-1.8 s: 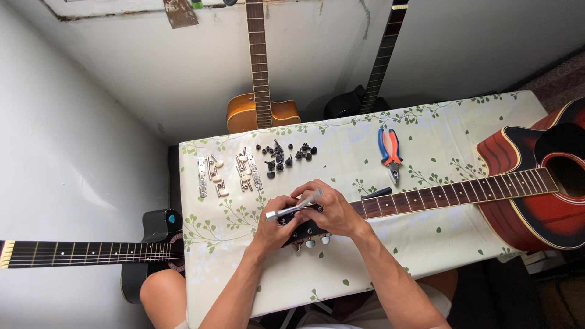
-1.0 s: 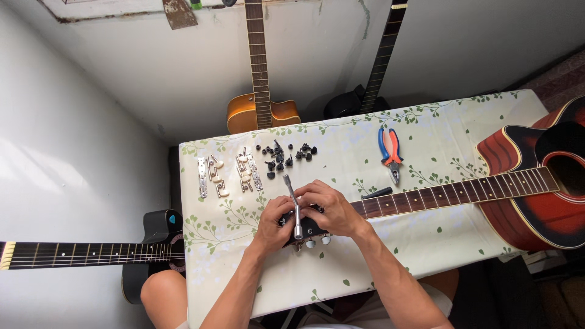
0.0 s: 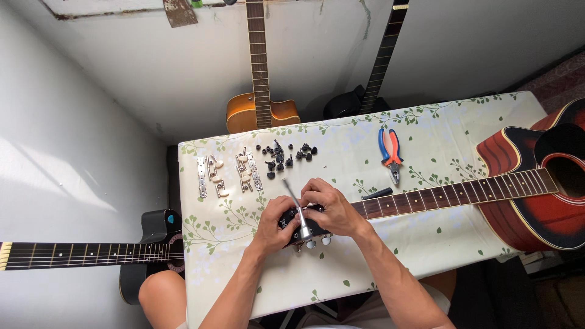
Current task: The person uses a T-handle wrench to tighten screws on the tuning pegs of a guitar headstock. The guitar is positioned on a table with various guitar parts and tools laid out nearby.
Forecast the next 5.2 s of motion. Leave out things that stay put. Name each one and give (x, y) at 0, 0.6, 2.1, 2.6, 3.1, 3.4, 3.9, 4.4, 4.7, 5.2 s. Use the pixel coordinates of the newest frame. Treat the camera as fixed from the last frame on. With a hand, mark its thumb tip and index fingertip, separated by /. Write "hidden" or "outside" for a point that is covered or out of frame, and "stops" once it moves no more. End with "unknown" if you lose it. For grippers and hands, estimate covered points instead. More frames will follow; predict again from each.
silver three-way socket wrench: (298, 208) (328, 174) (293, 210) (291, 205) (302, 197) (301, 192) (297, 200) (298, 203) (295, 208) (294, 208)
left hand: (304, 216)/(303, 209) (307, 214)/(307, 210) (297, 214)/(298, 208) (298, 213)/(301, 209) (300, 213)/(300, 206) (285, 200)/(289, 192) (294, 212)/(296, 204) (301, 212)/(302, 208) stops
right hand: (299, 212)/(305, 210) (325, 182)/(319, 182) (305, 199)/(303, 209) (297, 202)/(305, 208) (308, 198)/(308, 193) (303, 190)/(306, 188) (299, 188)/(302, 196) (300, 197)/(302, 198) (296, 212)/(290, 205) (294, 211)/(298, 211)

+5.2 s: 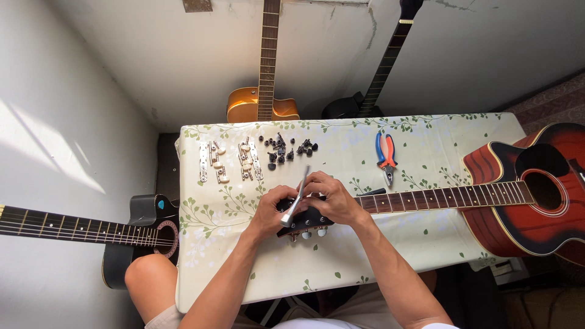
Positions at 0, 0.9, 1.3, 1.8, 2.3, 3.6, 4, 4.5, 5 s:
silver three-way socket wrench: (299, 196) (300, 195) (301, 195) (302, 194) (301, 196) (301, 197) (303, 196) (301, 199) (292, 206)
left hand: (306, 206)/(304, 199) (302, 206)/(305, 202) (304, 205)/(301, 203) (305, 206)/(304, 203) (304, 205)/(306, 206) (307, 208)/(305, 203) (305, 204)/(305, 203) (305, 204)/(303, 207) (300, 203)/(297, 209)
right hand: (299, 199)/(303, 200) (299, 200)/(299, 202) (298, 201)/(302, 200) (304, 203)/(298, 189) (319, 195)/(310, 187) (307, 203)/(297, 200) (314, 191)/(297, 199) (308, 199)/(302, 201) (294, 198)/(301, 195)

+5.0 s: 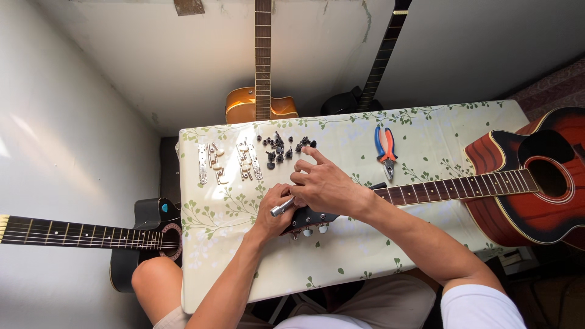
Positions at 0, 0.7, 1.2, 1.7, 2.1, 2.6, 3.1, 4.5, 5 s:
silver three-way socket wrench: (291, 203) (281, 194) (279, 187) (282, 180) (284, 178) (343, 172) (319, 182) (277, 201) (281, 203)
left hand: (300, 200)/(297, 206) (298, 202)/(299, 208) (295, 207)/(297, 209) (296, 204)/(297, 206) (300, 205)/(298, 207) (303, 202)/(305, 198) (281, 195)/(281, 192) (294, 207)/(290, 206) (291, 205)/(290, 206)
right hand: (292, 195)/(300, 192) (292, 193)/(294, 190) (302, 190)/(295, 187) (299, 194)/(295, 186) (300, 200)/(301, 197) (343, 168)/(336, 174) (318, 182)/(317, 187) (283, 200)/(285, 194) (289, 200)/(287, 196)

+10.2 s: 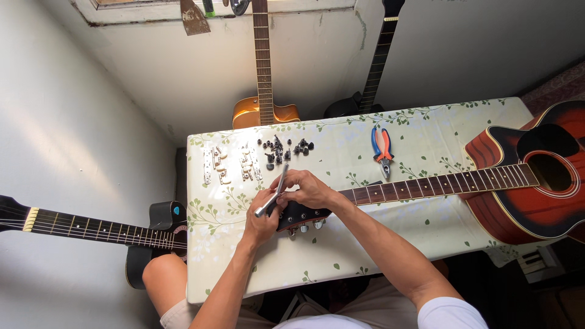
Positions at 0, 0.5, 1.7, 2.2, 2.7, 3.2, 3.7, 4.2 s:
silver three-way socket wrench: (278, 193) (276, 190) (274, 188) (270, 199) (274, 192) (273, 190) (264, 184) (275, 191)
right hand: (276, 202)/(277, 197) (279, 200)/(280, 196) (278, 198)/(269, 194) (276, 193)/(280, 196) (275, 166)/(274, 180) (287, 194)/(270, 190) (284, 192)/(272, 196) (278, 193)/(277, 194)

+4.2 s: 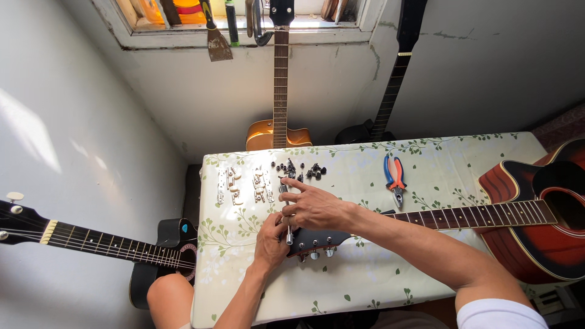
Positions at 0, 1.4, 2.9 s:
silver three-way socket wrench: (288, 216) (276, 219) (352, 190)
right hand: (292, 219)/(290, 219) (294, 215)/(293, 221) (355, 195)/(359, 192)

